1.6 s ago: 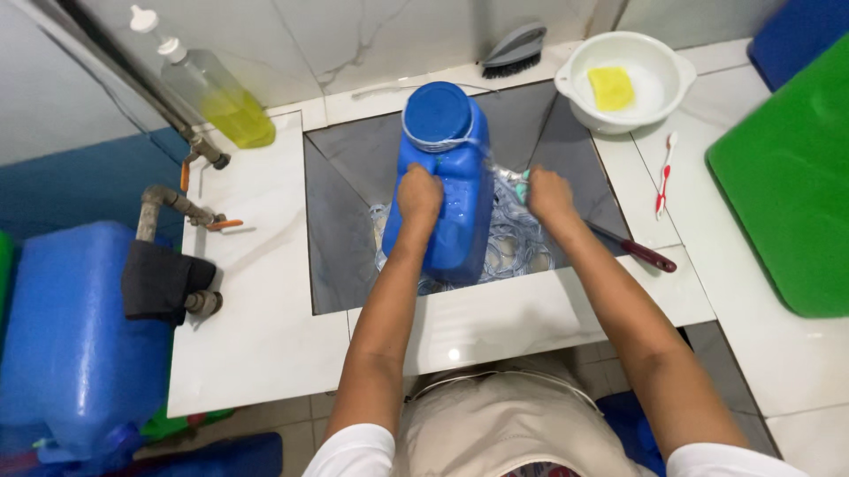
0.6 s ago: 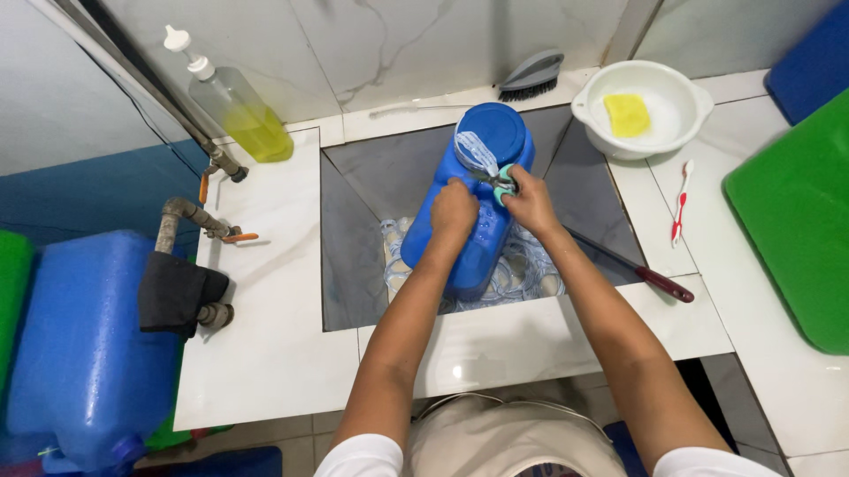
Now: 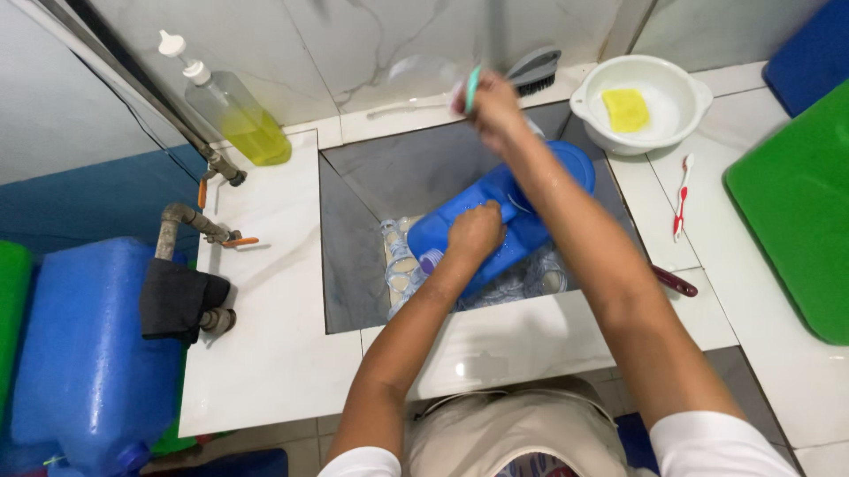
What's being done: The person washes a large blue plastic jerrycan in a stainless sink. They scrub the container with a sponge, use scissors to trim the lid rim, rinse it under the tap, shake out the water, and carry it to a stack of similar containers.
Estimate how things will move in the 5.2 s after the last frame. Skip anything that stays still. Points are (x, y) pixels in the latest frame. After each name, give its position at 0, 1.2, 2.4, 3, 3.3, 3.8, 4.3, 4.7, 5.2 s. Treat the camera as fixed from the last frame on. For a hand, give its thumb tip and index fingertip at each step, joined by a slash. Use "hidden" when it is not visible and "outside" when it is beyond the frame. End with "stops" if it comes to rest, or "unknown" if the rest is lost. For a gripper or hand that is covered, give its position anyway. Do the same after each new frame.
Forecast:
blue jerrycan with purple spout cap: (494, 228) (427, 230) (455, 217) (465, 215) (464, 216) (459, 219) (451, 226) stops
round blue screw lid: (568, 168) (358, 171) (399, 161) (428, 147) (427, 147) (415, 151) (391, 182) stops
scissors with mint-green handles: (471, 90) hidden (542, 234) (513, 245) (537, 223) (545, 219) (528, 245) (530, 218) (503, 215)
small clear printed plastic seal: (431, 261) (409, 256) (500, 238) (512, 244) (517, 247) (510, 239) (524, 205) (523, 200) (530, 195)
left hand: (497, 222)/(488, 216) (391, 191)/(387, 196) (459, 176)/(459, 183) (486, 182)/(485, 185) (486, 181)/(484, 184) (474, 177)/(473, 182) (452, 169)/(454, 178) (447, 171)/(449, 180) (448, 172)/(448, 182)
right hand: (460, 85)/(462, 78) (817, 105)/(804, 105) (538, 223)/(533, 244) (525, 252)/(532, 237) (535, 238)/(542, 227) (527, 231)/(536, 225) (526, 259)/(533, 244) (539, 226)/(542, 200) (515, 223)/(516, 210)

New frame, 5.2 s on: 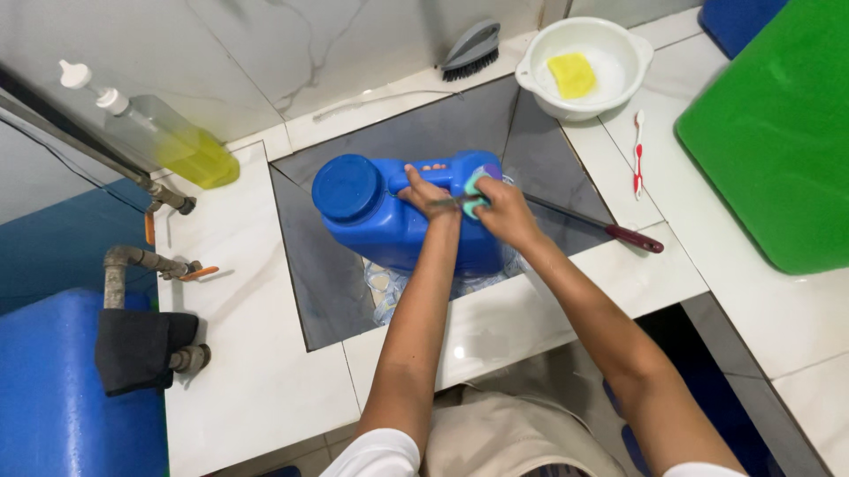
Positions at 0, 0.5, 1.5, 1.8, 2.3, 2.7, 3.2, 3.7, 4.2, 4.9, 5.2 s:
blue jerrycan with purple spout cap: (411, 216) (420, 216) (436, 199) (439, 185) (446, 196) (446, 196) (405, 197) (394, 217) (399, 216) (427, 206) (429, 197)
round blue screw lid: (346, 187) (356, 168) (426, 127) (450, 117) (477, 129) (483, 119) (362, 143) (329, 176) (332, 176) (448, 197) (402, 238)
scissors with mint-green handles: (466, 199) (524, 109) (635, 164) (663, 177) stops
yellow sponge: (572, 74) (572, 74) (572, 74) (567, 64) (503, 117) (454, 158) (396, 207) (409, 171) (441, 167) (455, 161) (482, 190)
small clear printed plastic seal: (490, 174) (505, 126) hidden hidden hidden hidden hidden hidden hidden hidden hidden
left hand: (405, 163)/(407, 172) (420, 167)/(420, 171) (414, 198)/(405, 184) (434, 175)/(412, 166) (461, 168)/(436, 177) (455, 182)/(425, 180) (379, 186)/(365, 203) (345, 213)/(331, 230) (346, 214)/(341, 235) (396, 197)/(386, 203) (386, 169)/(350, 146)
right hand: (479, 204)/(478, 191) (507, 126)/(510, 123) (633, 132)/(637, 134) (543, 74)/(556, 40) (446, 103)/(449, 99) (430, 158)/(429, 153) (406, 239)/(397, 217) (411, 183)/(406, 167) (432, 162)/(432, 167) (455, 151)/(449, 164) (457, 154)/(446, 156)

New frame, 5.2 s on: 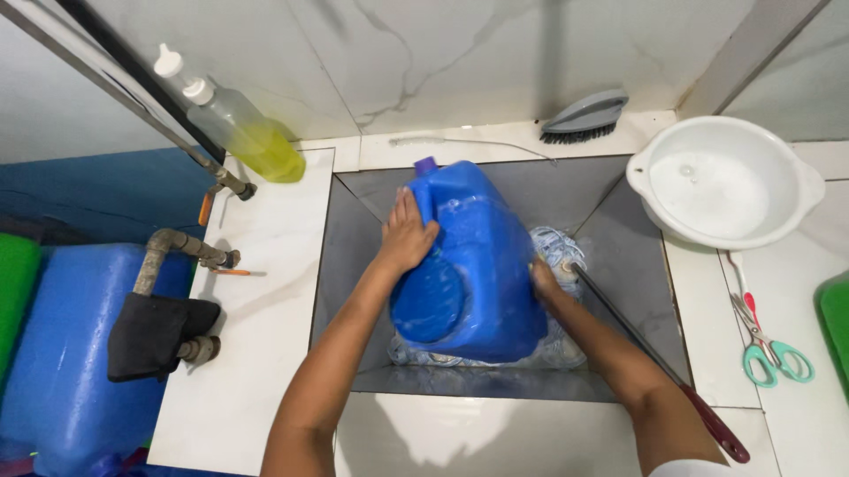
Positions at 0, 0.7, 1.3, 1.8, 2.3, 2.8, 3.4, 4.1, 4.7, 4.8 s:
blue jerrycan with purple spout cap: (471, 265) (464, 290) (457, 273) (450, 276) (478, 273) (481, 285) (478, 282) (464, 293) (440, 290) (441, 290)
round blue screw lid: (427, 299) (388, 325) (384, 316) (389, 321) (431, 311) (505, 205) (529, 208) (495, 202) (394, 208) (404, 205)
yellow sponge: (535, 269) (490, 207) (549, 252) (528, 294) (484, 253) (709, 191) stops
left hand: (435, 221)/(405, 185) (447, 263)/(440, 224) (415, 234)/(404, 210) (403, 236)/(389, 217) (463, 225)/(437, 199) (468, 248)/(446, 239) (215, 190)/(189, 189) (419, 260)/(410, 245) (391, 266)/(383, 260) (393, 264)/(389, 257)
right hand: (520, 222)/(508, 217) (497, 200)/(498, 203) (531, 245)/(546, 244) (516, 268)/(523, 275) (498, 265)/(482, 256) (594, 166)/(601, 141) (487, 199)/(505, 173) (448, 175)/(463, 165) (431, 160)/(426, 169) (434, 158)/(429, 167)

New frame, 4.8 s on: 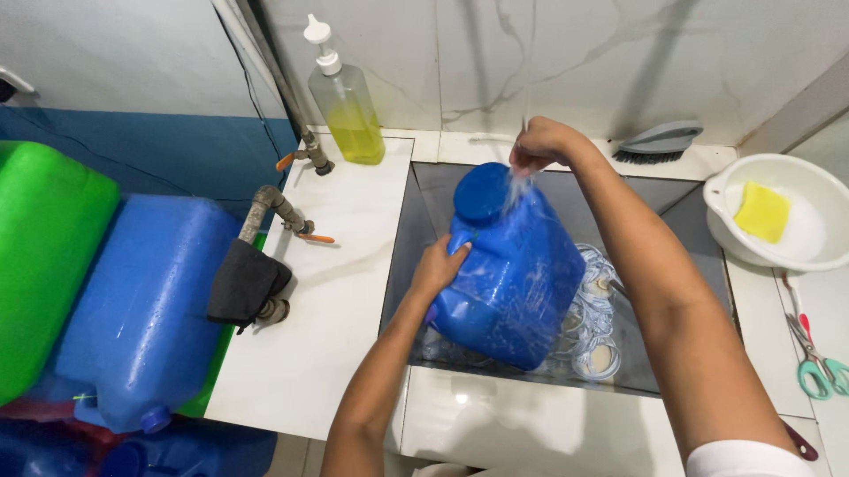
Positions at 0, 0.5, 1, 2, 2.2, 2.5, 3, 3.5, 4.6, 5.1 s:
blue jerrycan with purple spout cap: (507, 274) (538, 251) (545, 253) (518, 273) (529, 263) (544, 269) (579, 285) (579, 288) (526, 280) (517, 274)
round blue screw lid: (483, 192) (589, 185) (598, 185) (517, 199) (563, 179) (614, 197) (668, 252) (667, 259) (501, 152) (455, 190)
left hand: (467, 244)/(458, 240) (533, 207)/(522, 182) (529, 199)/(532, 184) (482, 239)/(469, 226) (524, 221)/(512, 203) (553, 241)/(545, 222) (580, 258)/(582, 238) (574, 257)/(575, 241) (520, 254)/(499, 236) (509, 229)/(489, 212)
right hand: (520, 152)/(513, 161) (515, 150)/(507, 157) (520, 148)/(513, 160) (503, 147)/(494, 154) (506, 144)/(521, 143) (563, 215)/(581, 172) (599, 223)/(611, 229) (622, 295)/(611, 234) (538, 116)/(522, 138) (454, 171)/(448, 173)

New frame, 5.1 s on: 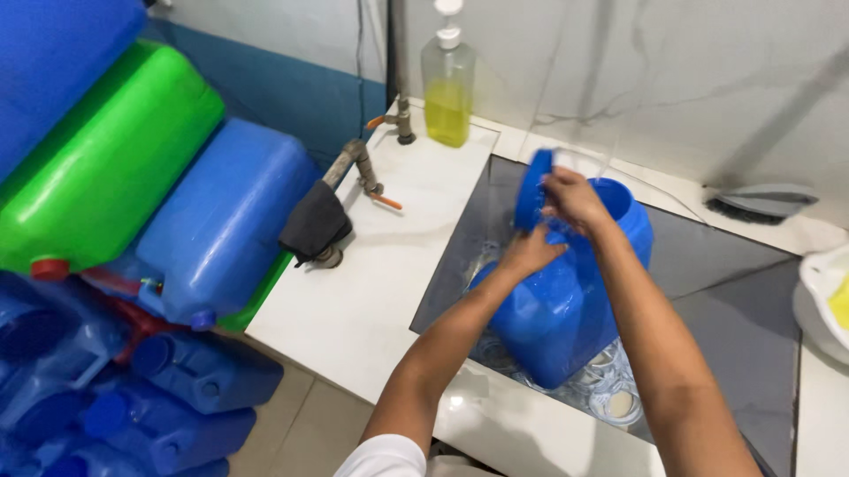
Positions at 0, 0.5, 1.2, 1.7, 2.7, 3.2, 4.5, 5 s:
blue jerrycan with purple spout cap: (564, 291) (558, 291) (593, 305) (567, 291) (610, 293) (576, 298) (481, 159) (474, 148)
round blue screw lid: (535, 189) (397, 238) stops
left hand: (569, 244)/(553, 223) (552, 242)/(533, 241) (379, 110)/(375, 103) (572, 257)/(546, 250) (626, 249)/(617, 224) (570, 251)/(571, 266) (298, 244)/(333, 241) (295, 243)/(329, 234)
right hand: (533, 172)/(525, 173) (530, 166)/(532, 156) (703, 256)/(699, 229) (598, 160)/(591, 168) (609, 166)/(601, 173) (577, 249)/(576, 207) (609, 7)/(643, 10) outside

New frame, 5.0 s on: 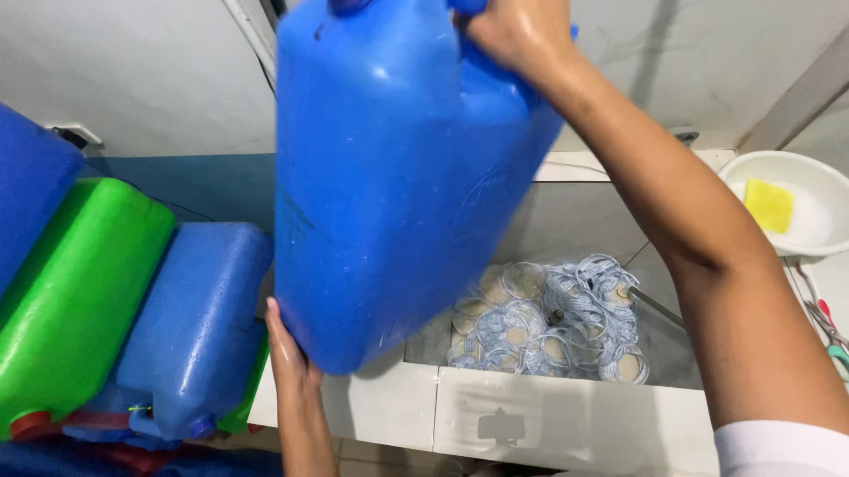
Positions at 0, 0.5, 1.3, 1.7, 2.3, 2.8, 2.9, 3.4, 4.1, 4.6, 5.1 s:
blue jerrycan with purple spout cap: (405, 172) (481, 184) (584, 126) (555, 249) (535, 269) (565, 257) (563, 259) (550, 278) (459, 192) (431, 192) (497, 169)
left hand: (272, 308)/(303, 293) (281, 261)/(301, 243) (778, 89)/(809, 46) (481, 178)/(458, 165) (508, 252)/(490, 234) (565, 214)/(550, 194) (558, 225)/(540, 211) (512, 238)/(513, 241) (340, 294)/(374, 287) (310, 307)/(335, 297) (322, 254)/(338, 243)
right hand: (464, 25)/(483, 15) (595, 99)/(599, 86) (598, 168)/(593, 149) (650, 197)/(675, 164) (524, 170)/(527, 176) (530, 152)/(522, 158) (529, 150)/(525, 157) (527, 237)/(524, 202) (479, 39)/(502, 26) (467, 31)/(493, 21) (579, 104)/(595, 67)

